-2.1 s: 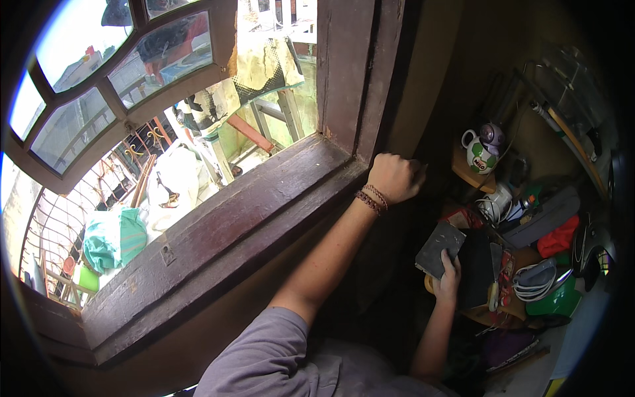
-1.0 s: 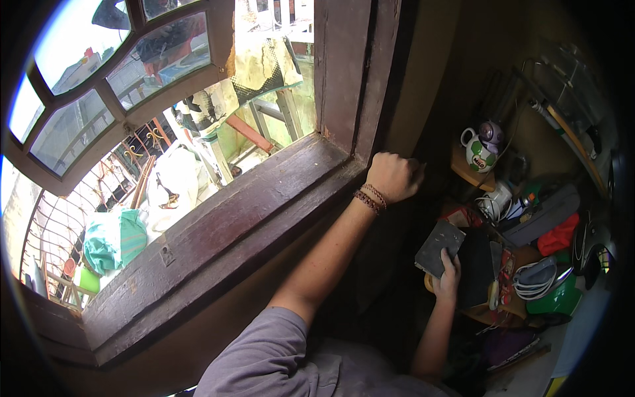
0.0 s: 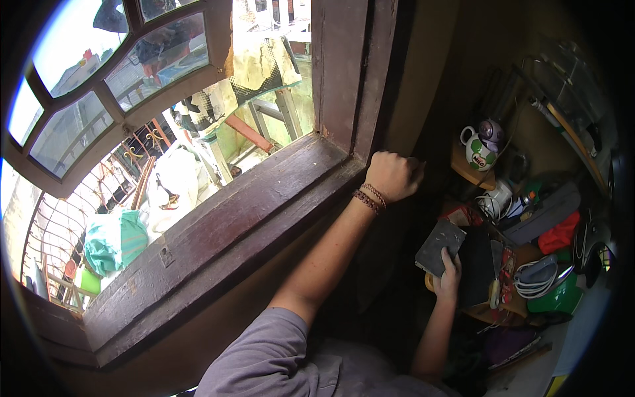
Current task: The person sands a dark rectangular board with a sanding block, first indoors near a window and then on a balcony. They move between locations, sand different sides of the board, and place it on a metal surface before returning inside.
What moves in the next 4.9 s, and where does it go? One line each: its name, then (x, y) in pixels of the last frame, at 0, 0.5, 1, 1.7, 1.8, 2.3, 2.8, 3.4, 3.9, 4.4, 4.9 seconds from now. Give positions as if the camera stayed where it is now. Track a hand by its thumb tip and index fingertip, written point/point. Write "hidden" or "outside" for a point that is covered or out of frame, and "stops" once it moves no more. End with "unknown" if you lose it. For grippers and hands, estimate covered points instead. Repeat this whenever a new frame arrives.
dark gray sanding block: (440, 247) (439, 246) (437, 247) (434, 245) (436, 245) (456, 82) outside (433, 46) (466, 138) (436, 166) (427, 190)
left hand: (421, 166)/(410, 169) (420, 167)/(410, 169) (409, 171)/(406, 167) (374, 166)/(383, 159) (365, 156)/(377, 149) (379, 160)/(382, 147) (380, 162)/(383, 149) (377, 165)/(384, 150) (383, 167)/(394, 149) (386, 172)/(402, 150) (381, 170)/(392, 154)
right hand: (447, 249)/(444, 239) (446, 249)/(442, 239) (441, 250)/(439, 240) (438, 249)/(436, 240) (438, 250)/(438, 239) (447, 85)/(459, 72) outside (432, 43)/(442, 37) (492, 135)/(480, 130) (465, 152)/(445, 146) (443, 177)/(428, 172)

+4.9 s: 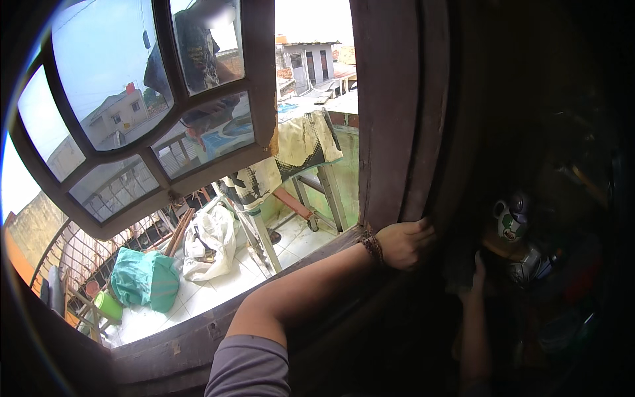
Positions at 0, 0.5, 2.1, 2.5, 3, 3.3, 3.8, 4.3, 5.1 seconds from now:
dark gray sanding block: (459, 266) hidden (444, 290) (442, 287) (442, 289) (440, 288) (450, 259) (475, 131) (455, 83)
left hand: (417, 258)/(429, 242) (409, 259)/(423, 245) (420, 257)/(426, 248) (420, 252)/(424, 247) (419, 253)/(425, 248) (417, 254)/(425, 247) (425, 240)/(418, 241) (425, 248)/(421, 249) (414, 256)/(419, 244)
right hand: (475, 253)/(461, 249) (459, 269)/(451, 268) (453, 273)/(447, 274) (452, 271)/(445, 272) (451, 273)/(444, 275) (449, 275)/(442, 275) (453, 256)/(450, 251) (461, 130)/(477, 118) (439, 85)/(469, 63)

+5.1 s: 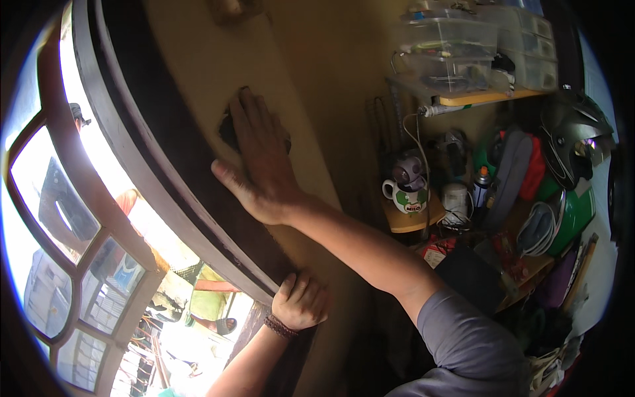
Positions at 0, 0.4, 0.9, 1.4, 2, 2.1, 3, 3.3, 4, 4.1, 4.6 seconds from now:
dark gray sanding block: (248, 129) (283, 124) (271, 191) (322, 183) (305, 151) (271, 179) hidden hidden hidden hidden (290, 152)
left hand: (324, 297)/(321, 285) (326, 290)/(323, 285) (317, 288)/(313, 293) (317, 288)/(314, 290) (323, 293)/(320, 292) (323, 295)/(320, 292) (347, 283)/(341, 270) (349, 282)/(342, 268) (341, 291)/(337, 278) (334, 294)/(331, 282) (335, 285)/(331, 280)
right hand: (230, 146)/(255, 94) (259, 141)/(270, 106) (252, 211)/(264, 158) (279, 205)/(301, 165) (256, 185)/(285, 137) (240, 203)/(271, 143) (307, 159)/(296, 146) (309, 165)/(300, 143) (303, 180)/(308, 152) (283, 178)/(297, 148) (269, 188)/(284, 144)

